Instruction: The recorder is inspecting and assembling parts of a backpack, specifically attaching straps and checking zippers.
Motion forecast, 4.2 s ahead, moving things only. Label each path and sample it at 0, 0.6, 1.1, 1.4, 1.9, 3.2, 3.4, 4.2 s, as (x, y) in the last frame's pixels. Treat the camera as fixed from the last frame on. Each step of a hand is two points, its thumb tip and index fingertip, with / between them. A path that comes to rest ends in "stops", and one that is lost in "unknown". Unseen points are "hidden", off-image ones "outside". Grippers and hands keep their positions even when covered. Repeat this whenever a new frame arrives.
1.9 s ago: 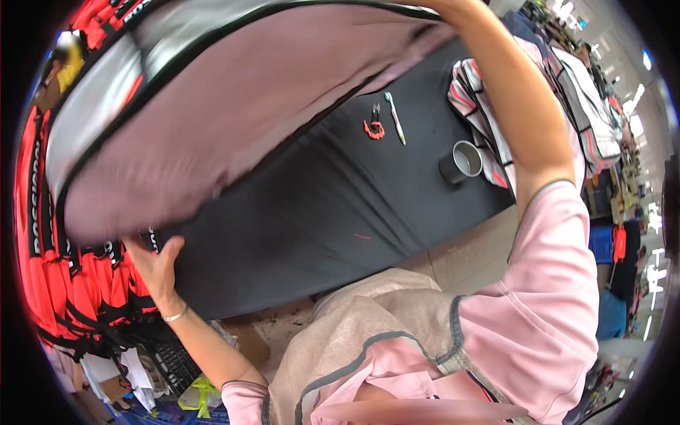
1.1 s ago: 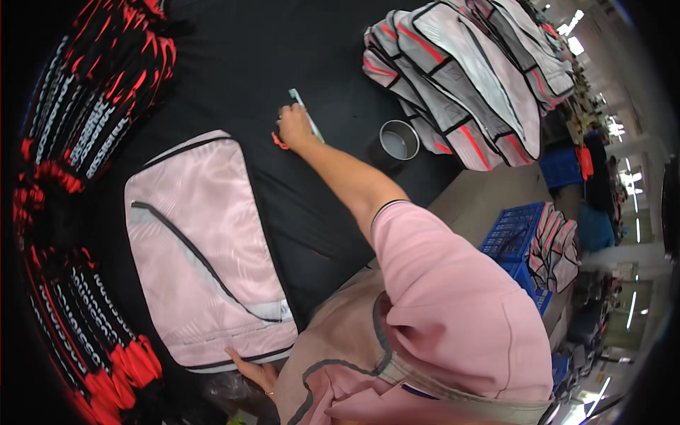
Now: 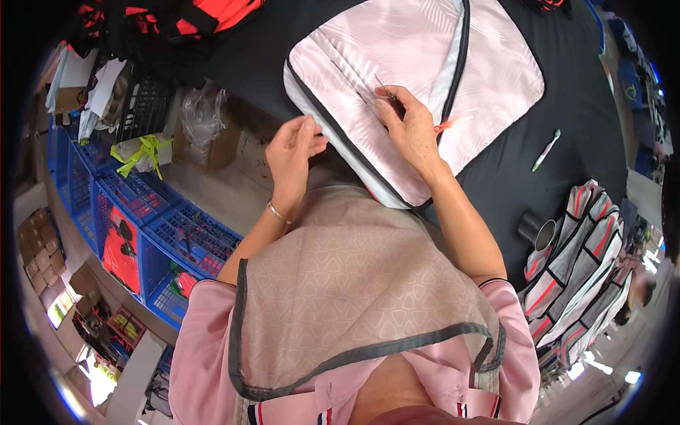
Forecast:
pink zippered backpack panel: (416, 80) (413, 79) (443, 78) (387, 40) outside (425, 73) (439, 60) (425, 86)
thread snips with orange cord: (389, 98) (357, 125) (357, 58) (448, 40) (416, 5) (501, 171) (427, 89) (337, 162)
left hand: (308, 120)/(312, 118) (322, 135)/(323, 129) (381, 166)/(360, 105) (375, 111)/(351, 64) (354, 30)/(320, 15) (318, 68)/(300, 43) (336, 51)/(317, 35) (317, 89)/(326, 90)
right hand: (380, 104)/(381, 94) (345, 134)/(351, 124) (353, 74)/(362, 67) (406, 89)/(419, 46) (370, 21)/(383, 13) (474, 187)/(478, 173) (395, 112)/(412, 87) (346, 158)/(344, 149)

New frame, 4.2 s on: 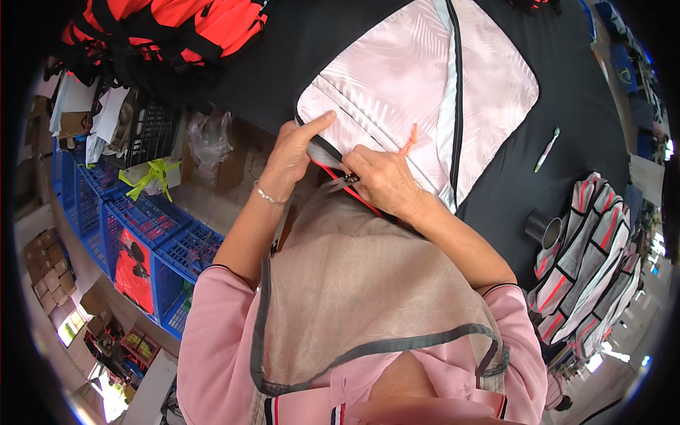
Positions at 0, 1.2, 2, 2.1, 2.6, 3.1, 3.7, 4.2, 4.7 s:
pink zippered backpack panel: (425, 101) (424, 104) (425, 115) (425, 112) (419, 122) (418, 123) (415, 122) (416, 118) (424, 121)
thread snips with orange cord: (346, 180) (385, 129) (388, 110) (399, 112) (404, 155) (410, 155) (406, 155) (398, 151) (360, 127)
left hand: (323, 111)/(331, 110) (350, 140)/(357, 124) (370, 163)/(367, 155) (367, 166)/(367, 159) (371, 168)/(373, 147) (370, 170)/(371, 149) (368, 170)/(368, 148) (367, 169)/(366, 147) (370, 171)/(371, 150)
right hand: (355, 176)/(352, 168) (386, 136)/(397, 130) (387, 115)/(391, 111) (396, 120)/(400, 116) (403, 166)/(417, 158) (409, 163)/(419, 157) (406, 166)/(419, 157) (402, 159)/(416, 153) (353, 135)/(369, 111)

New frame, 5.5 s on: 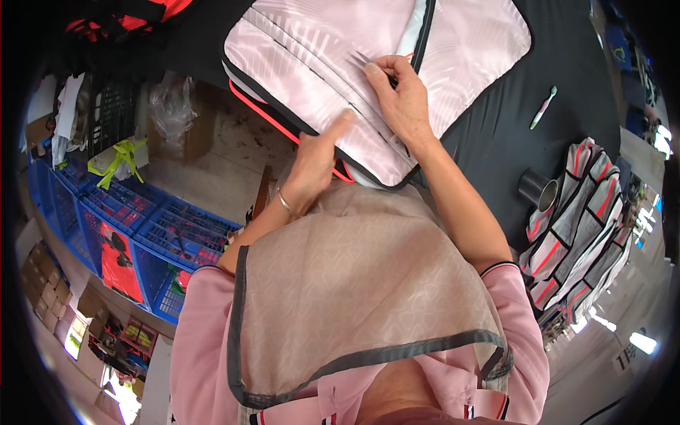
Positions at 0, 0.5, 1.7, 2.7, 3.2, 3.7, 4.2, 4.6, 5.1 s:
pink zippered backpack panel: (372, 55) (377, 59) (374, 59) (376, 57) (374, 59) (371, 50) (387, 36) stops
thread snips with orange cord: (370, 65) (393, 107) (380, 100) (429, 131) (426, 130) (420, 123) (516, 141) (499, 100) (498, 106)
left hand: (346, 111)/(340, 108) (351, 109)/(351, 98) (351, 112)/(352, 103) (385, 133)/(389, 119) (385, 133)/(389, 122) (380, 128)/(381, 113) (262, 90)/(235, 66) (382, 92)/(389, 57) (387, 126)/(400, 89)
right hand: (372, 66)/(379, 66) (388, 117)/(408, 109) (382, 107)/(397, 96) (420, 142)/(439, 135) (420, 138)/(437, 137) (422, 127)/(434, 129) (516, 135)/(514, 136) (492, 104)/(502, 101) (429, 80)/(433, 67)

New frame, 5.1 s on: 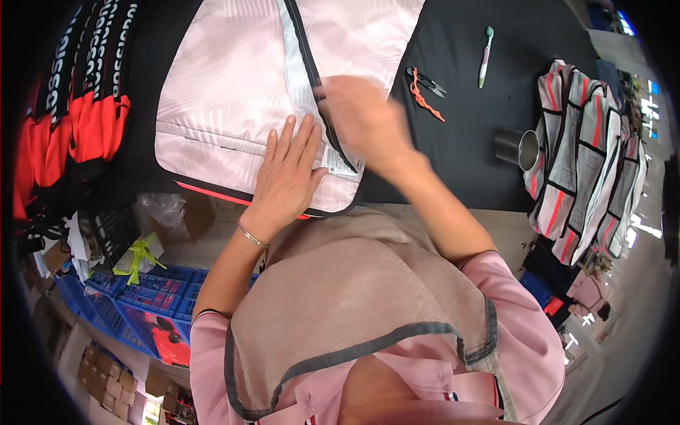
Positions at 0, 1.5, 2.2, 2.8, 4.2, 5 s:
pink zippered backpack panel: (282, 83) (282, 83) (282, 83) (282, 83) (298, 80) (290, 93)
green and white toothbrush: (486, 57) (553, 141) (527, 168) (540, 166) outside (310, 85)
left hand: (317, 167)/(312, 129) (261, 162)/(249, 127) unknown
right hand: (327, 110)/(324, 95) (547, 157)/(551, 159) (533, 173)/(533, 173) (541, 184)/(545, 181) (277, 5)/outside (330, 117)/(324, 100)

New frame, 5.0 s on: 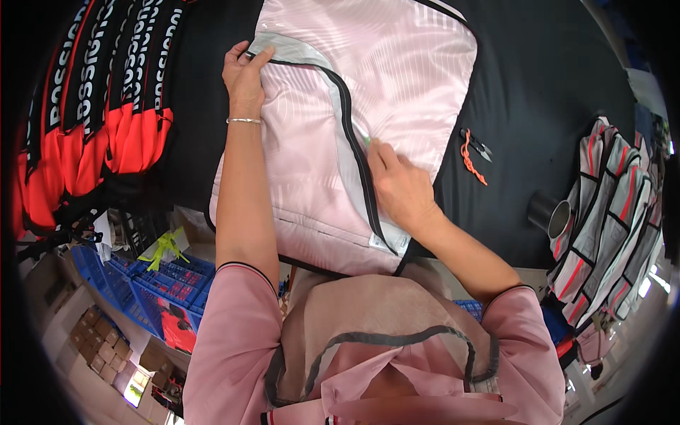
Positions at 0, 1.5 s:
pink zippered backpack panel: (342, 127) (324, 154)
green and white toothbrush: (367, 140) (410, 233)
left hand: (272, 49)/(249, 42) (331, 198)/(336, 202)
right hand: (380, 171)/(378, 153) (435, 266)/(423, 242)

